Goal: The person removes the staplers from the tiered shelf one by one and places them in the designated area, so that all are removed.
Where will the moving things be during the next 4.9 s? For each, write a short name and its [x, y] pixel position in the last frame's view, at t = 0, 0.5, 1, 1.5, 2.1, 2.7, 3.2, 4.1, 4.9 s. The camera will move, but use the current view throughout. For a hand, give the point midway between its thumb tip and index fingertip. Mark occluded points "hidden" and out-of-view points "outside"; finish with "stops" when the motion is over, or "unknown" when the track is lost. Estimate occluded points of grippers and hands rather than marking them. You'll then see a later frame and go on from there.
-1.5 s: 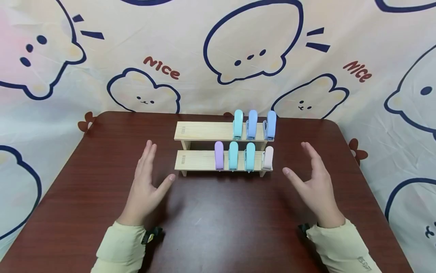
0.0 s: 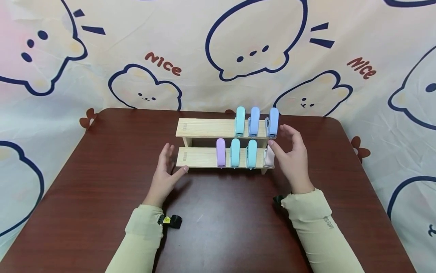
periwinkle blue stapler: [273, 123] [273, 123] [274, 122] [276, 122] [283, 125] [295, 127] [301, 129] [312, 135] [313, 139]
left hand: [174, 154] [182, 155] stops
right hand: [272, 133] [273, 126] [272, 127] [272, 128] [278, 131] [291, 131] [298, 133] [308, 138] [310, 142]

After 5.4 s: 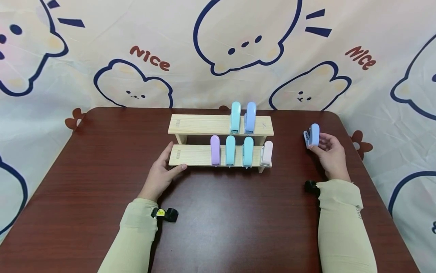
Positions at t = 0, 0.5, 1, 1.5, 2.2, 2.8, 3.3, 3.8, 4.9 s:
right hand: [310, 138] [310, 139] [308, 141] [309, 140] [316, 138] [315, 132] [311, 129] [307, 126] [294, 125]

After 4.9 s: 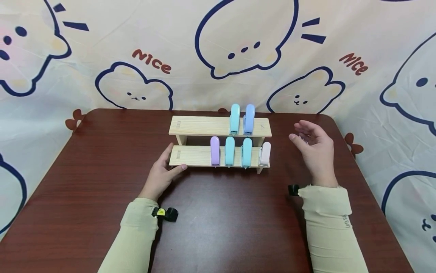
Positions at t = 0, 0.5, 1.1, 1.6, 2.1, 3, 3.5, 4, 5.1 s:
periwinkle blue stapler: [249, 119] [249, 119] [249, 119] [249, 119] [249, 120] [250, 121] [259, 120] [273, 121] [291, 124]
right hand: [290, 127] [279, 128] [262, 127] [249, 127] [245, 122] [245, 118] [255, 118] [268, 118] [289, 120]

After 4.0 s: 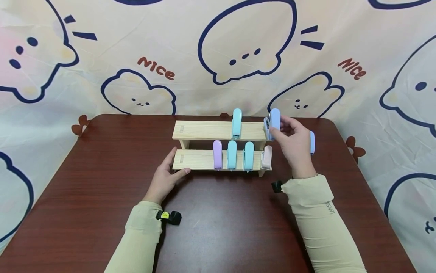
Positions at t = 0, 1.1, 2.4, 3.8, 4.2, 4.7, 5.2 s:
periwinkle blue stapler: [274, 124] [292, 127] [298, 135] [289, 143] stops
right hand: [269, 121] [290, 124] [295, 133] [286, 141] stops

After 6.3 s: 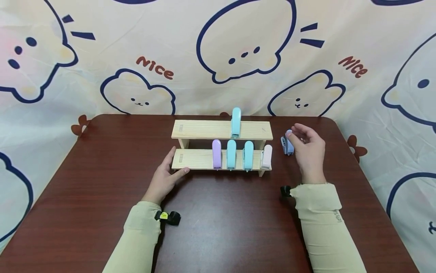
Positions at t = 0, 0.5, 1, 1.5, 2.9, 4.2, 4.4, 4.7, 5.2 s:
turquoise stapler: [236, 122] [236, 122] [236, 122] [236, 122] [237, 123] [244, 123] [248, 126] [255, 129] [265, 133]
right hand: [287, 127] [277, 128] [264, 130] [258, 130] [234, 124] [238, 122] [243, 124] [251, 129] [262, 132]

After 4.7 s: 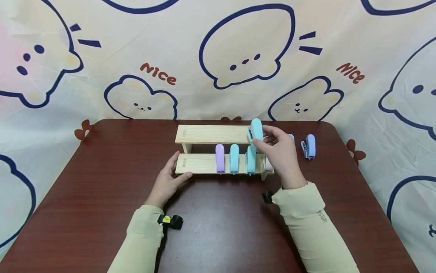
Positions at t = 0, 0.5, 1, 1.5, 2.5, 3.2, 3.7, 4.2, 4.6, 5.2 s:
turquoise stapler: [256, 133] [266, 137] [275, 137] [288, 133] [313, 129] [325, 131] [330, 136] [330, 141] [329, 144] [327, 147]
right hand: [252, 133] [263, 136] [273, 135] [286, 131] [311, 129] [323, 130] [327, 135] [327, 139] [326, 143] [325, 145]

